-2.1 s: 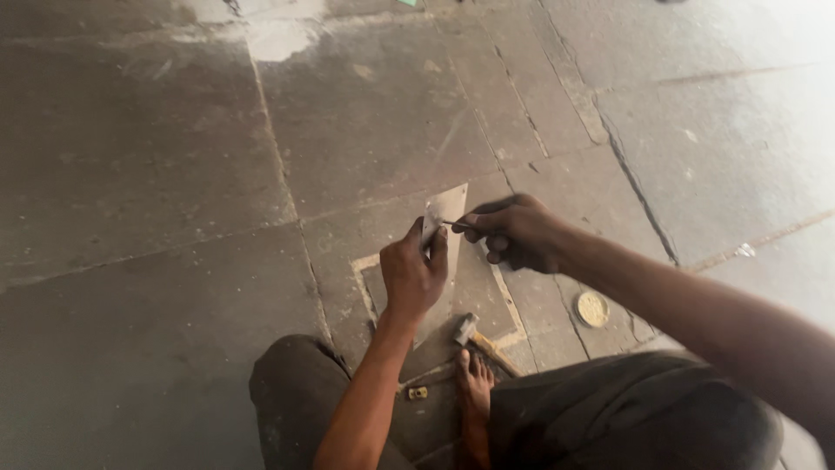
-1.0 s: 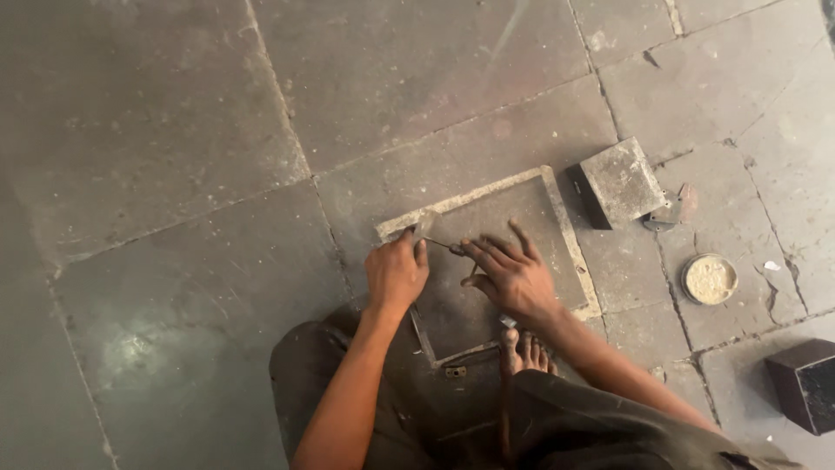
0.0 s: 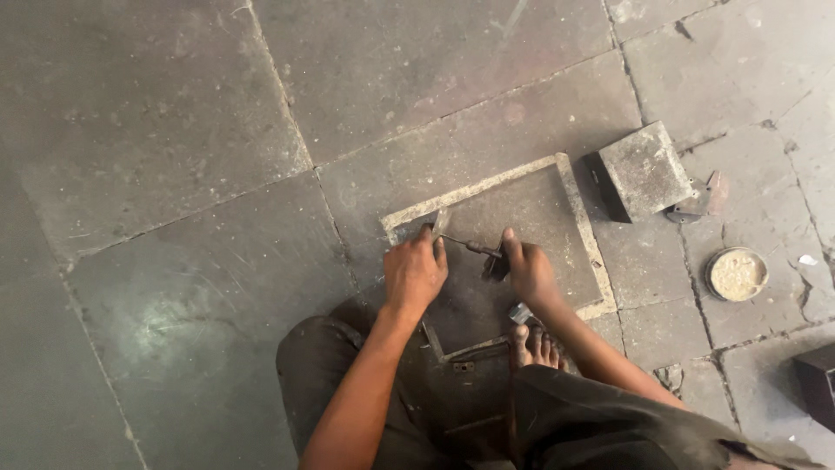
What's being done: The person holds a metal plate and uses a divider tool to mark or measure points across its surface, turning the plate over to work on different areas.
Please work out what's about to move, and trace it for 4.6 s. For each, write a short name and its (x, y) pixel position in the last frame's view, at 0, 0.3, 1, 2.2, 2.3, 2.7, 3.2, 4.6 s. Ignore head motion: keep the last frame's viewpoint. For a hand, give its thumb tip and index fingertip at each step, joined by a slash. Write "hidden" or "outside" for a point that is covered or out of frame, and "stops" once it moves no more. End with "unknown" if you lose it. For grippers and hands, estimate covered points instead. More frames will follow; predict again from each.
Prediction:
rectangular metal plate with holes: (425, 272) (418, 275) (419, 274) (424, 274) (432, 276) (426, 274) (423, 275) (471, 320)
T-handle tap wrench: (476, 247) (468, 244) (470, 247) (474, 245) (482, 250) (477, 248) (473, 247) (518, 424)
left hand: (443, 233)/(432, 235) (436, 232)/(422, 234) (437, 237)/(425, 238) (441, 236)/(431, 240) (448, 240)/(439, 244) (445, 237)/(433, 240) (439, 236)/(428, 246) (453, 325)/(485, 232)
right hand: (498, 221)/(491, 246) (484, 261)/(499, 229) (473, 274)/(486, 233) (464, 259)/(481, 216) (488, 209)/(491, 233) (484, 255)/(496, 239) (478, 274)/(494, 238) outside/(640, 369)

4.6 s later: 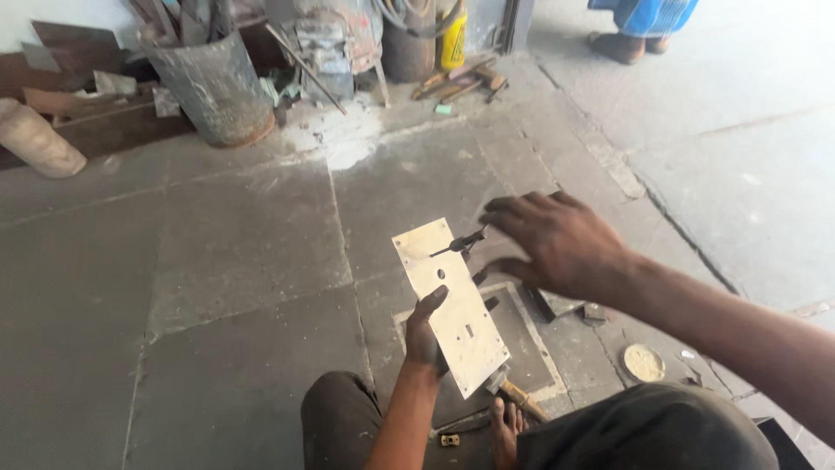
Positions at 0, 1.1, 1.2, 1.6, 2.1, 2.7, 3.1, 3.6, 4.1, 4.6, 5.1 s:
rectangular metal plate with holes: (451, 307) (445, 338) (438, 339) (435, 349) (430, 352) (426, 351) (433, 350) (429, 353) (424, 353) (430, 356) (431, 354)
T-handle tap wrench: (461, 243) (469, 281) (457, 279) (455, 289) (447, 288) (447, 294) (465, 300) (453, 299) (442, 295) (450, 298) (461, 302)
left hand: (441, 293)/(458, 265) (453, 330)/(439, 291) (438, 325)/(436, 293) (432, 336)/(436, 303) (435, 335)/(414, 298) (433, 343)/(411, 303) (445, 349)/(419, 303) (439, 346)/(416, 305) (427, 342)/(414, 304) (435, 341)/(421, 305) (442, 348)/(420, 305)
right hand: (488, 268)/(486, 211) (498, 259)/(503, 265) (491, 288)/(490, 244) (489, 311)/(484, 268) (479, 308)/(473, 255) (478, 300)/(475, 259) (481, 272)/(491, 313) (470, 277)/(484, 303) (474, 321)/(468, 279) (463, 296)/(474, 272) (473, 280)/(478, 300)

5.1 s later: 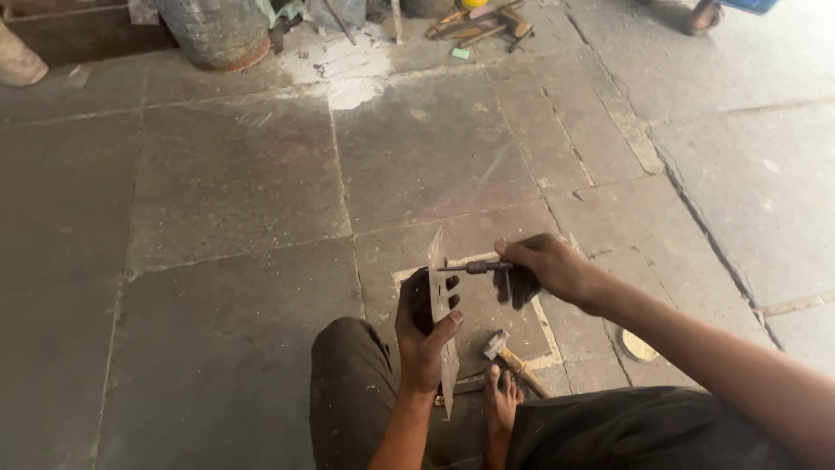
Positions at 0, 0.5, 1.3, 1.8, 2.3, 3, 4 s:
rectangular metal plate with holes: (442, 320) (453, 308) (466, 287) (482, 277) (496, 269) (477, 287) (474, 286)
T-handle tap wrench: (478, 268) (493, 261) (507, 230) (531, 234) (541, 239) (517, 231) (514, 231)
left hand: (456, 315)/(433, 267) (469, 315)/(442, 265) (478, 275)/(461, 232) (501, 278)/(483, 227) (510, 282)/(493, 228) (484, 268)/(477, 230) (480, 275)/(475, 227)
right hand: (495, 246)/(495, 267) (512, 232)/(508, 278) (532, 232)/(535, 209) (553, 225)/(549, 220) (567, 221)/(552, 244) (555, 271)/(560, 221) (544, 246)/(552, 235)

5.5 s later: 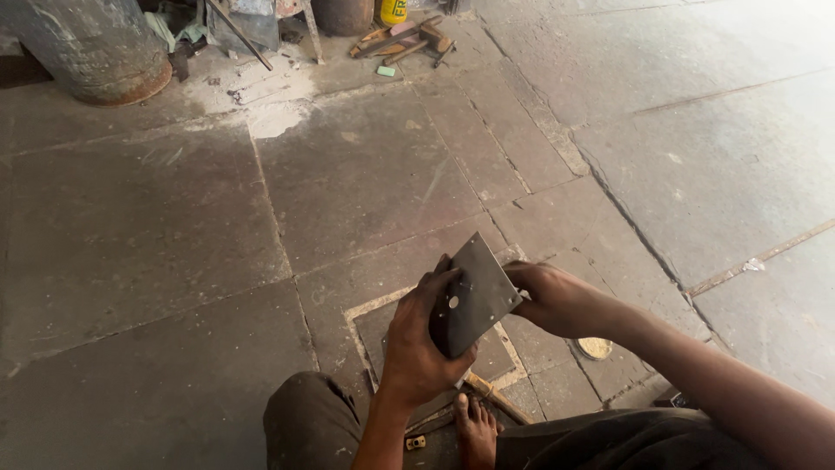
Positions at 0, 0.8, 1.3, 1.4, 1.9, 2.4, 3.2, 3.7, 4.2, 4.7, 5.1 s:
T-handle tap wrench: (514, 290) (501, 293) (493, 296) (503, 295) (504, 288) hidden hidden hidden hidden (508, 295) (507, 298)

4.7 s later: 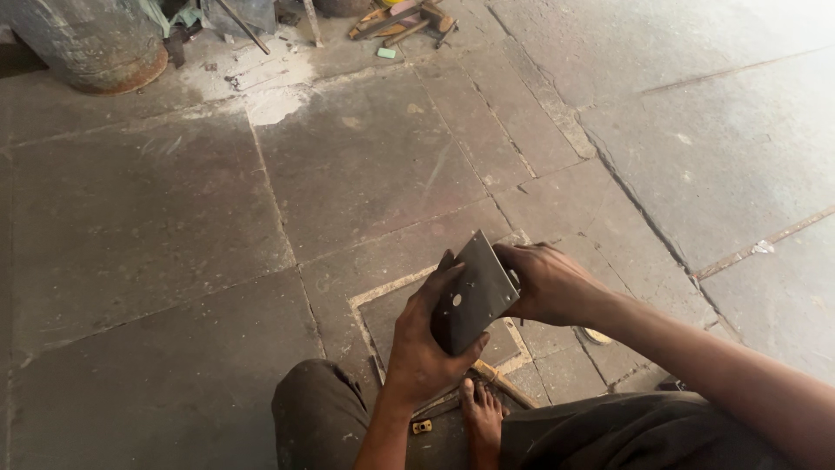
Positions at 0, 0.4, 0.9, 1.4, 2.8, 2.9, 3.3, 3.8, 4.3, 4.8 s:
rectangular metal plate with holes: (472, 295) (468, 295) (467, 295) (470, 292) (413, 352) (413, 352) (410, 361) (429, 297) (469, 252) (455, 239)
T-handle tap wrench: (514, 282) (513, 285) (515, 287) (516, 288) (569, 262) (551, 263) (507, 291) (464, 249) (467, 244) (470, 239)
left hand: (487, 339)/(460, 263) (486, 341)/(460, 270) (480, 336)/(455, 276) (486, 331)/(456, 265) (418, 302)/(380, 267) (430, 317)/(402, 271) (419, 331)/(398, 285) (417, 265)/(410, 257) (465, 240)/(466, 231) (446, 237)/(436, 228)
right hand: (496, 308)/(486, 261) (500, 313)/(488, 259) (495, 305)/(487, 280) (495, 308)/(493, 275) (548, 241)/(558, 231) (530, 253)/(538, 243) (494, 275)/(489, 274) (471, 263)/(451, 241) (495, 265)/(479, 243) (470, 237)/(468, 205)

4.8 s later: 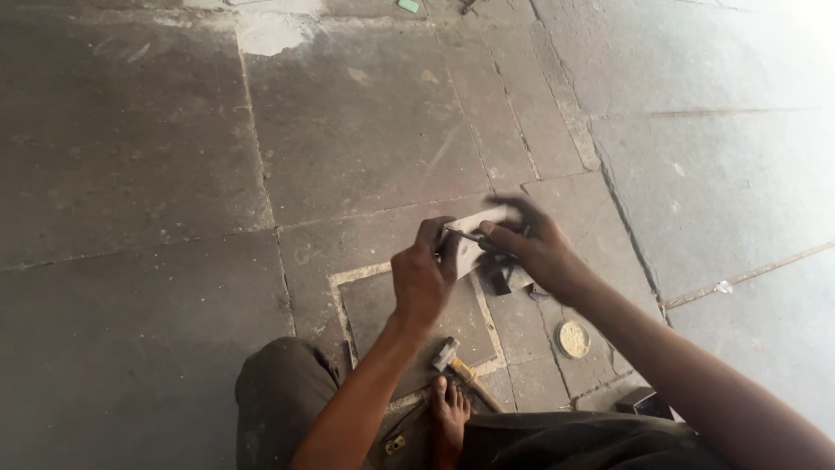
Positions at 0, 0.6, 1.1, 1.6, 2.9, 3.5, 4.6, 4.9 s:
rectangular metal plate with holes: (475, 242) (464, 242) (447, 267) (438, 257) (438, 248) (449, 256) (444, 246) (441, 235)
T-handle tap wrench: (487, 243) (469, 239) (463, 231) (448, 225) (463, 233) (465, 232) (456, 226) (464, 238)
left hand: (458, 233)/(449, 222) (446, 232)/(439, 224) (429, 233)/(424, 232) (414, 224)/(406, 221) (425, 228)/(420, 220) (430, 230)/(423, 226) (420, 227)/(414, 219) (427, 229)/(423, 218)
right hand: (489, 241)/(490, 205) (469, 252)/(468, 221) (481, 248)/(468, 218) (469, 247)/(477, 221) (489, 212)/(478, 248) (487, 228)/(493, 224) (486, 234)/(495, 208) (481, 219)/(473, 258)

